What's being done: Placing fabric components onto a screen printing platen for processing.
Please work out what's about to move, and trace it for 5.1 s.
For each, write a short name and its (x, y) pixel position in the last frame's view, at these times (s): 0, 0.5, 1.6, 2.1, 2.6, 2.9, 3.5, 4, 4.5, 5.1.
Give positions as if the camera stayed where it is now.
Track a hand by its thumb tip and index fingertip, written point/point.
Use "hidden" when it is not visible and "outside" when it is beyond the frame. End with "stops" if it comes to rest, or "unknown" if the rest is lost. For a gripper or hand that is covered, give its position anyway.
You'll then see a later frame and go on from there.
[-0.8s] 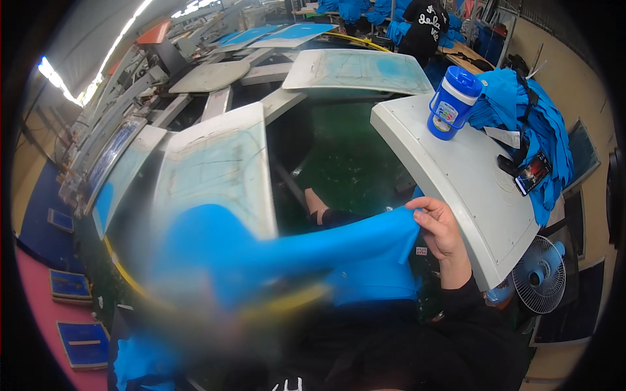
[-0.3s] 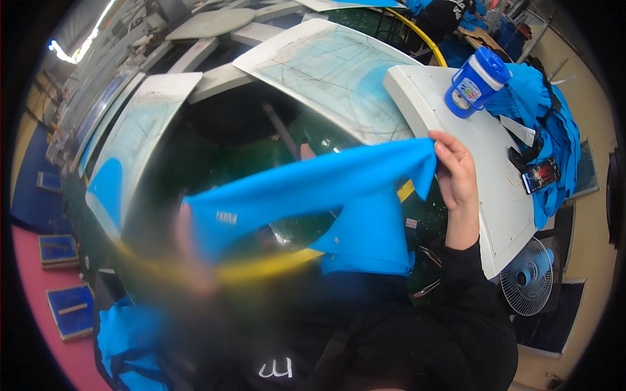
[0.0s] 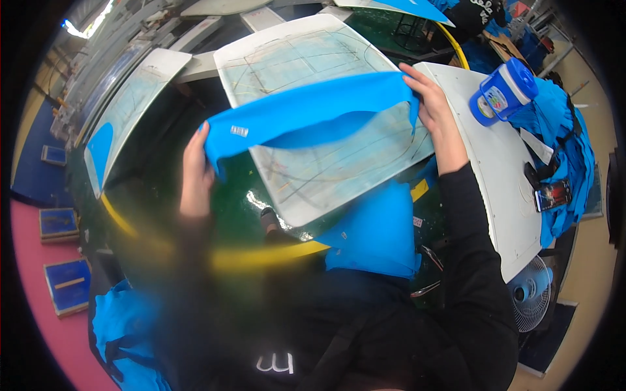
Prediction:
blue fabric sleeve panel: (308, 109) (296, 116) (305, 145) (301, 143) (317, 143) stops
blue fabric sleeve panel: (375, 235) (375, 235) (375, 235) (375, 235) (375, 235) (375, 235) (386, 231) (389, 234) (421, 247) (423, 244)
left hand: (202, 125)/(211, 122) (216, 144)/(220, 147) (229, 178)/(223, 182) (249, 184)/(233, 165) (279, 179)/(261, 154) (266, 198)/(249, 176) (261, 195)/(244, 176) unknown
right hand: (406, 78)/(400, 68) (368, 103)/(362, 92) (382, 145)/(373, 133) (362, 155)/(359, 136) (376, 140)/(388, 121) (417, 218)/(422, 211) (415, 237)/(415, 243) (422, 236)/(422, 238) (432, 226)/(426, 223) (498, 223)/(480, 215)

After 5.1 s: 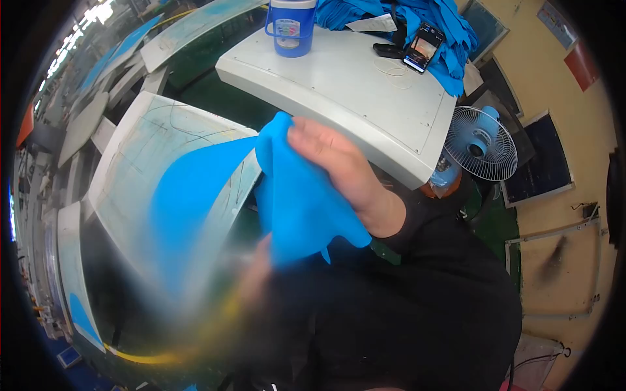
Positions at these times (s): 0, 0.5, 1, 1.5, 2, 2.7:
blue fabric sleeve panel: (301, 200) (298, 204) (260, 205) (220, 159) (173, 118) (209, 161)
left hand: (267, 235)/(260, 219) (261, 249)/(264, 240) (164, 284)/(174, 265) (142, 263)/(133, 253) (120, 185)/(125, 193) (178, 225)/(183, 226)
right hand: (292, 134)/(274, 145) (312, 158)/(264, 94) (325, 87)/(312, 69) (286, 64)/(277, 62) (225, 61)/(220, 57) (259, 120)/(251, 114)

